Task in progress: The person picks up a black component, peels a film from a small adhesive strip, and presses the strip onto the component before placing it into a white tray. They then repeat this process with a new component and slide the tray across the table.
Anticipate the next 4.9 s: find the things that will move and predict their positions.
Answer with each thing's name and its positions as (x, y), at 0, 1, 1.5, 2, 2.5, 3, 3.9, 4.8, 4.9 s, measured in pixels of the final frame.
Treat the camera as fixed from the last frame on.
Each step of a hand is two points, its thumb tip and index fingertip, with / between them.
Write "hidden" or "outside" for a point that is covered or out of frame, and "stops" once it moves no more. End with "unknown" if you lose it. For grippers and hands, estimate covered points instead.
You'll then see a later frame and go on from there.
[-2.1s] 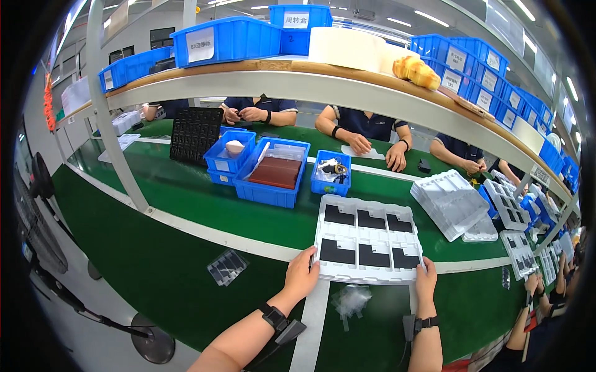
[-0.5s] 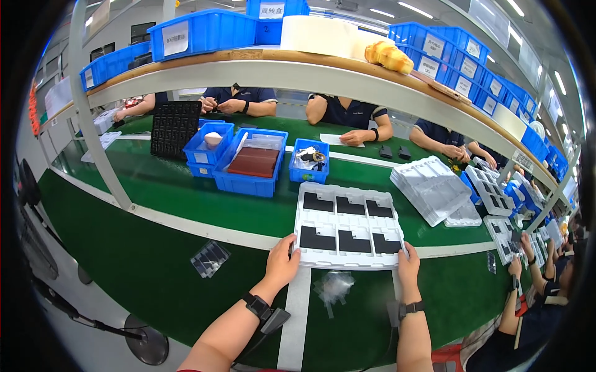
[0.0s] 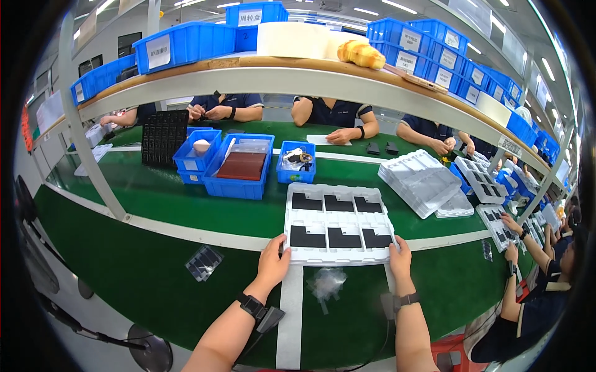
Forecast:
left hand: (288, 250)/(284, 235) (285, 250)/(282, 237) (279, 251)/(277, 237) (279, 252)/(277, 239) (283, 253)/(281, 239) (285, 256)/(282, 242) (277, 251)/(276, 238) stops

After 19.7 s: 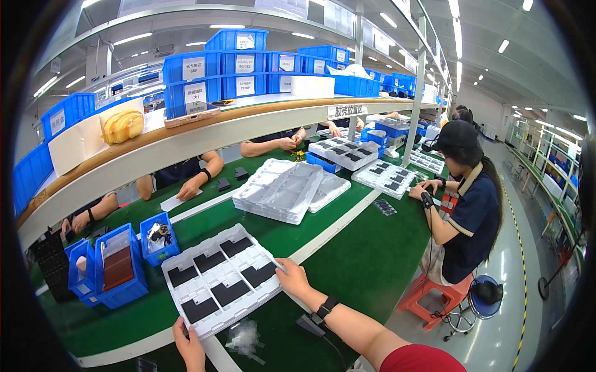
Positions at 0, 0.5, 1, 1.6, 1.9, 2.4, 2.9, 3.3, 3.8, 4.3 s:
left hand: (188, 330)/(181, 319) (189, 332)/(181, 322) (201, 324)/(189, 316) stops
right hand: (277, 269)/(278, 259) (276, 271)/(277, 262) (289, 263)/(287, 254) (289, 262)/(287, 254) unknown

